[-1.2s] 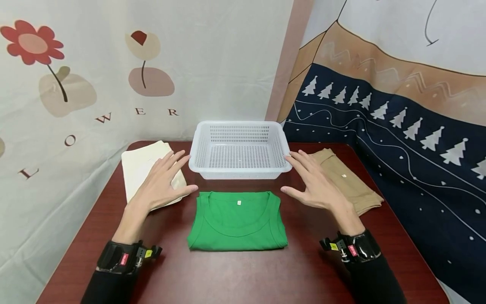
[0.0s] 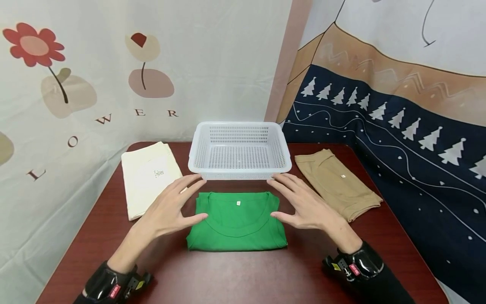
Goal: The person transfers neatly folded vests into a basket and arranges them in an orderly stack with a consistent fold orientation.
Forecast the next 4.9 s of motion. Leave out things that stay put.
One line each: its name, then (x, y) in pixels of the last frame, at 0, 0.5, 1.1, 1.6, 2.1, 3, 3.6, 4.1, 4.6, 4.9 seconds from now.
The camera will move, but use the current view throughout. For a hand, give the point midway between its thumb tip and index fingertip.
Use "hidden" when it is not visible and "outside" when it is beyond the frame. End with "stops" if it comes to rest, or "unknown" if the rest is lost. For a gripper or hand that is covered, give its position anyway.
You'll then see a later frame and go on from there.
left hand: (207, 199) (212, 204) (214, 199) (211, 198) (210, 198) (205, 198) (204, 204) (204, 207) (201, 213) (204, 217)
right hand: (271, 199) (267, 204) (266, 202) (269, 201) (269, 200) (267, 194) (268, 196) (269, 200) (274, 206) (273, 212)

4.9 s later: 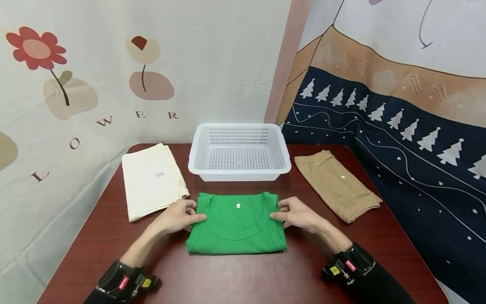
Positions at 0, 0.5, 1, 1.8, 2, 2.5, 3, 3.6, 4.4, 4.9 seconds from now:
folded green vest: (238, 224) (237, 224) (237, 223) (237, 214) (238, 212) (238, 201) (239, 186) (238, 169) (237, 153) (238, 144)
left hand: (204, 218) (199, 219) (199, 217) (197, 211) (196, 209) (195, 197) (196, 183) (199, 163) (201, 144) (204, 135)
right hand: (273, 213) (271, 218) (272, 217) (275, 208) (276, 206) (279, 196) (279, 179) (275, 161) (273, 142) (273, 132)

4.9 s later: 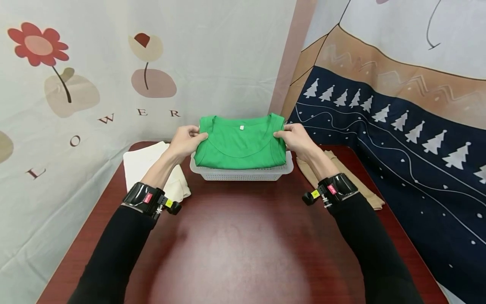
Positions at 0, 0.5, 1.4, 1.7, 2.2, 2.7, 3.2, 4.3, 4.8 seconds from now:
folded green vest: (241, 144) (240, 141) (241, 145) (241, 147) (241, 151) (240, 155) stops
left hand: (206, 135) (205, 130) (208, 132) (210, 133) (213, 142) (211, 143) (211, 146) (220, 145) (221, 144)
right hand: (275, 132) (273, 130) (271, 136) (271, 137) (270, 140) (268, 143) (269, 146) (265, 146) (261, 147)

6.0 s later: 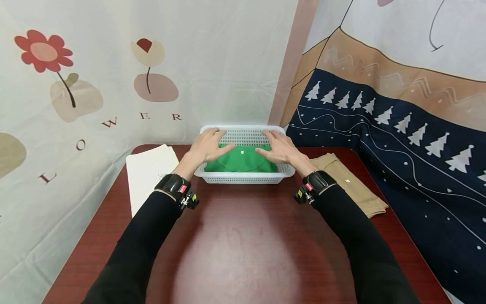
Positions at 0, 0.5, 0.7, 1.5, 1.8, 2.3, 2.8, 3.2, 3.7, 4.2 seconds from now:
left hand: (230, 138) (229, 143) (229, 144) (230, 154) (234, 158) (244, 161) (260, 162) (277, 165) (303, 171) (326, 181)
right hand: (259, 139) (261, 145) (261, 146) (269, 158) (272, 163) (283, 167) (296, 171) (308, 173) (322, 177) (341, 181)

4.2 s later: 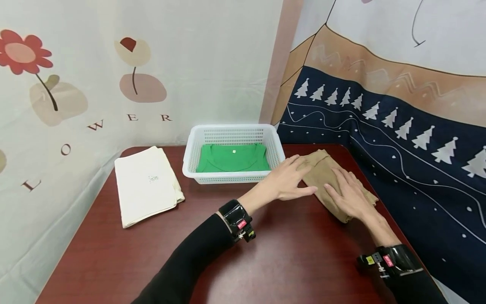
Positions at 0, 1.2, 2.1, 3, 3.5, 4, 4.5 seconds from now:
left hand: (317, 177) (314, 176) (306, 164) (307, 167) (300, 171) (304, 173) (304, 177)
right hand: (332, 177) (356, 183) (361, 189) (368, 198) (368, 199) (371, 203) (372, 199)

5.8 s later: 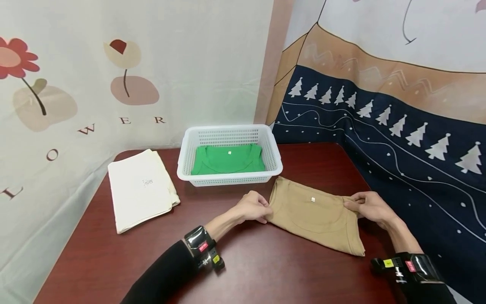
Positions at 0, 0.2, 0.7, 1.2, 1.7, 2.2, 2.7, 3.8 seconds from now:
folded tan vest: (314, 215) (308, 217) (291, 223) (265, 227) (245, 224) (240, 224) stops
left hand: (272, 214) (266, 217) (248, 229) (219, 240) (200, 241) (198, 233) (197, 214) (210, 218)
right hand: (349, 205) (342, 207) (325, 209) (298, 209) (279, 204) (274, 203) (277, 207) (277, 219)

